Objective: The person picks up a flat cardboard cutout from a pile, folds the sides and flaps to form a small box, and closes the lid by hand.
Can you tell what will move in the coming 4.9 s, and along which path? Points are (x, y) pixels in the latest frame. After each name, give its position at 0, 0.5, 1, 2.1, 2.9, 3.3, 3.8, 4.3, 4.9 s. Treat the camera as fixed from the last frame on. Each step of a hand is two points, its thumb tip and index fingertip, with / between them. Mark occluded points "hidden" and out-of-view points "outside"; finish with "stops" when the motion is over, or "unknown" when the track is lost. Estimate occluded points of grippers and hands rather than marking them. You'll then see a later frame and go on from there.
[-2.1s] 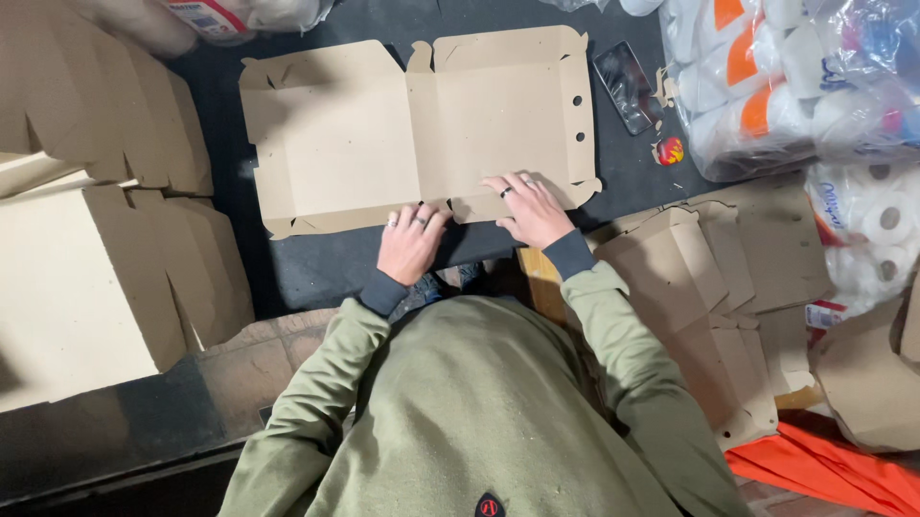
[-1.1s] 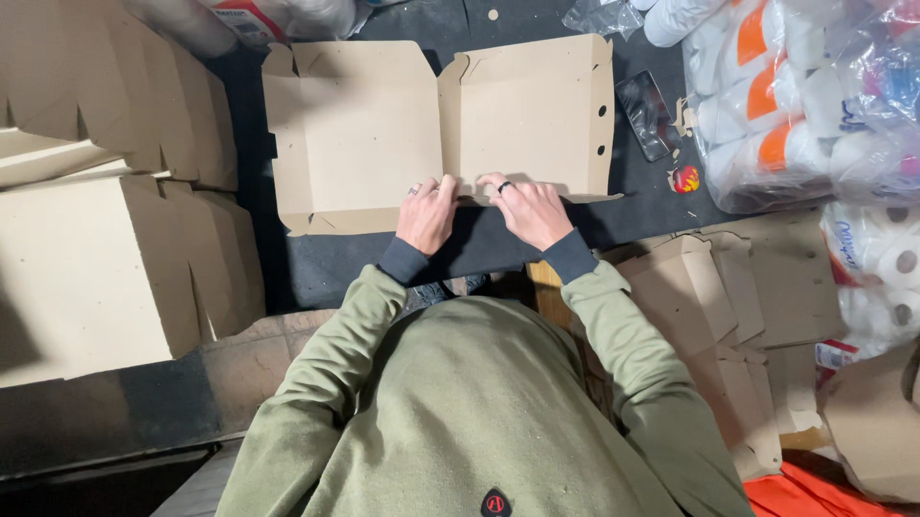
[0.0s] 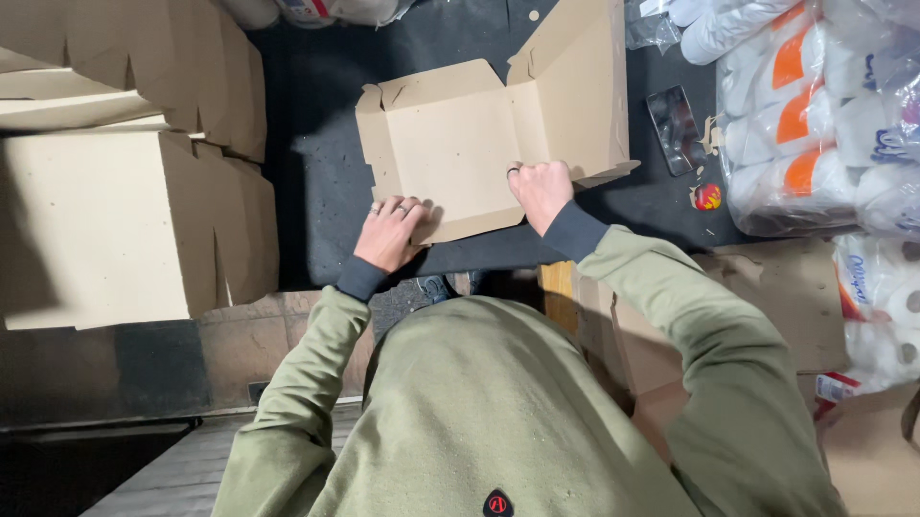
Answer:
brown cardboard clamshell box: (517, 144) (510, 142) (507, 141) (525, 115) (515, 123) (518, 127) (499, 144) (488, 140) (509, 105)
left hand: (424, 248)/(422, 217) (386, 233)/(388, 227) (411, 224)/(400, 216) (530, 215)/(525, 201) (514, 220)/(523, 204) (452, 181)/(454, 182) (450, 205)/(450, 204) (449, 203)/(453, 199) (441, 233)/(445, 231)
right hand: (535, 193)/(514, 176) (467, 213)/(470, 217) (470, 218)/(470, 225) (548, 284)/(562, 266) (579, 252)/(587, 235) (557, 236)/(550, 227) (494, 219)/(501, 217) (466, 205)/(466, 176) (533, 183)/(525, 164)

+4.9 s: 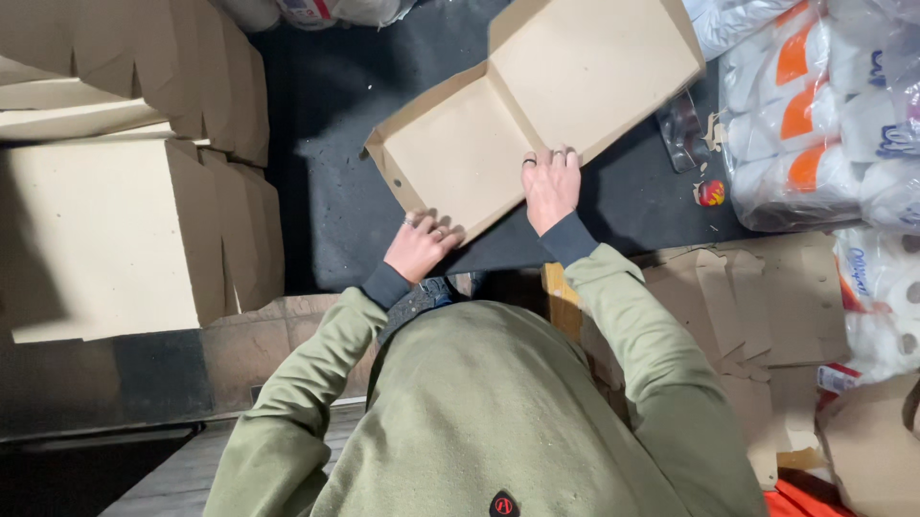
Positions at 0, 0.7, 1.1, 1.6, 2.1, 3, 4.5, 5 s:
brown cardboard clamshell box: (517, 108) (513, 116) (512, 113) (513, 113) (512, 112) (511, 112) (497, 180) (497, 181)
left hand: (449, 236)/(453, 234) (516, 234)/(507, 230) (481, 230)/(477, 228) (508, 240)/(503, 240) (420, 223)/(428, 221) (434, 226)/(431, 215) (425, 207)/(420, 233) (444, 226)/(426, 232)
right hand: (541, 185)/(533, 167) (553, 257)/(554, 252) (532, 247)/(538, 230) (540, 249)/(546, 235) (527, 247)/(526, 223) (526, 251)/(522, 225) (562, 219)/(567, 217) (553, 224)/(560, 217)

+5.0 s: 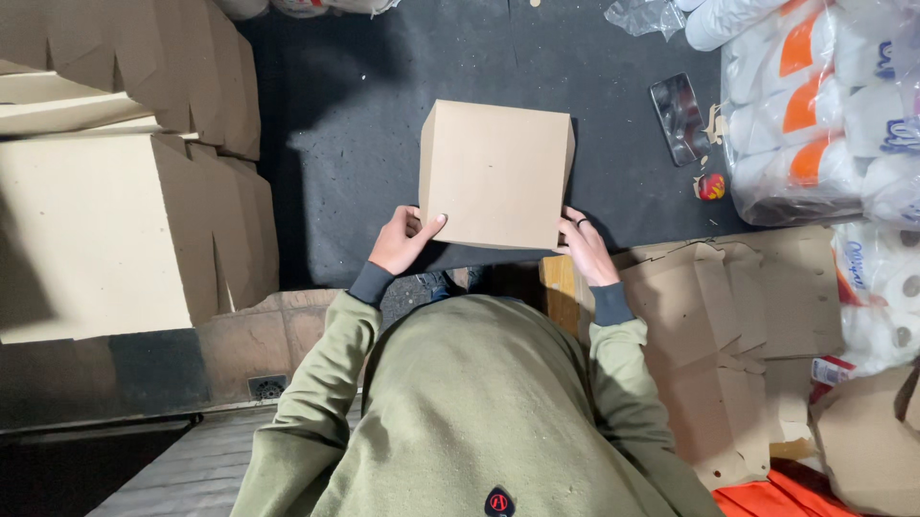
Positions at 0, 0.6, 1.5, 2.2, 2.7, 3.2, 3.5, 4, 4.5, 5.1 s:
brown cardboard clamshell box: (496, 172) (417, 183) (92, 238) stops
brown cardboard clamshell box: (684, 359) (684, 359) (684, 359) (693, 374) (770, 361) (893, 409) (676, 189) (473, 126) (472, 125) (477, 116)
left hand: (442, 219)/(424, 225) (338, 267)/(319, 232) (205, 292)/(35, 332) (539, 273)/(550, 265) (556, 297)/(556, 291) (546, 295)/(555, 286) (524, 278)/(531, 263) (471, 258)/(469, 250) (460, 197)/(460, 196) (475, 193)/(470, 183)
right hand: (554, 217)/(561, 209) (469, 244)/(483, 196) (398, 303)/(374, 283) (627, 324)/(660, 316) (710, 383)/(710, 388) (753, 453)/(767, 468) (567, 298)/(557, 285) (444, 229)/(429, 203) (521, 196)/(524, 183) (506, 193)/(511, 190)

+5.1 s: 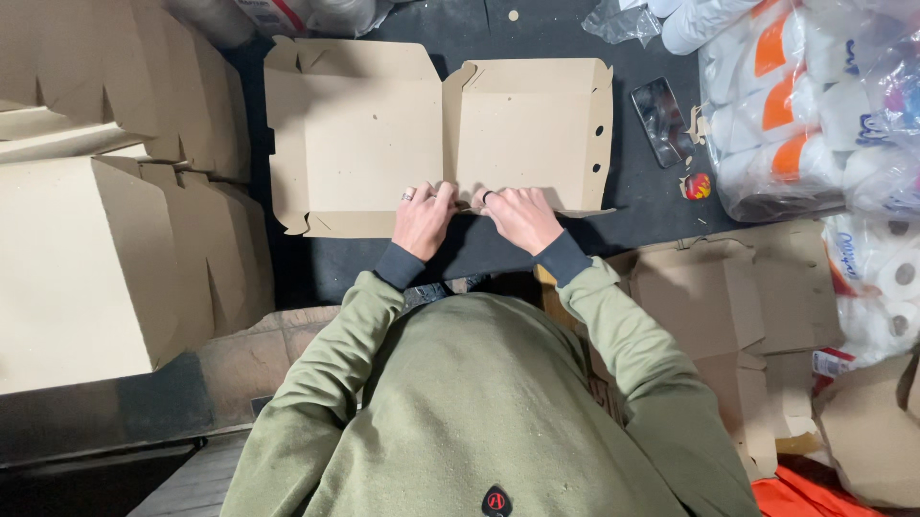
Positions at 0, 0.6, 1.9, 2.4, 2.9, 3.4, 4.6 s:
brown cardboard clamshell box: (450, 139) (489, 148) (492, 156) (515, 120) (514, 120) (516, 122) (505, 150)
left hand: (456, 210)/(450, 202) (371, 251)/(371, 232) (390, 201)/(395, 204) (509, 227)/(496, 214) (525, 220)/(520, 210) (455, 200)/(475, 175) (459, 216)/(454, 216)
right hand: (485, 210)/(490, 206) (475, 233)/(465, 219) (528, 239)/(523, 240) (535, 269)/(551, 247) (568, 268)/(573, 256) (570, 257)/(581, 243) (481, 216)/(484, 203)

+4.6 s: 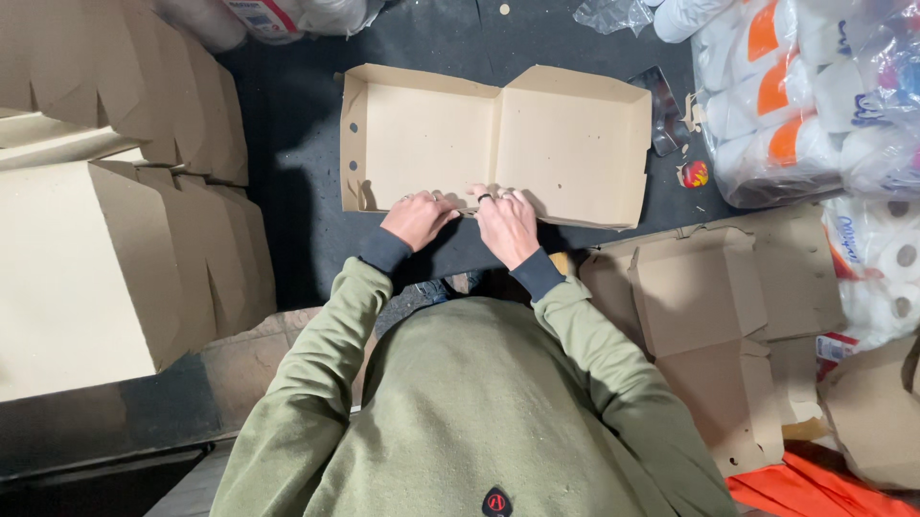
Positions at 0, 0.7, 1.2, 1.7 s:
brown cardboard clamshell box: (496, 148) (475, 116) (484, 113) (486, 116)
left hand: (454, 214)/(449, 215) (440, 255)/(451, 239) (488, 258)/(496, 253) (477, 238)/(470, 239)
right hand: (476, 214)/(478, 201) (510, 186)/(500, 180) (507, 262)/(509, 251) (509, 259)/(509, 254)

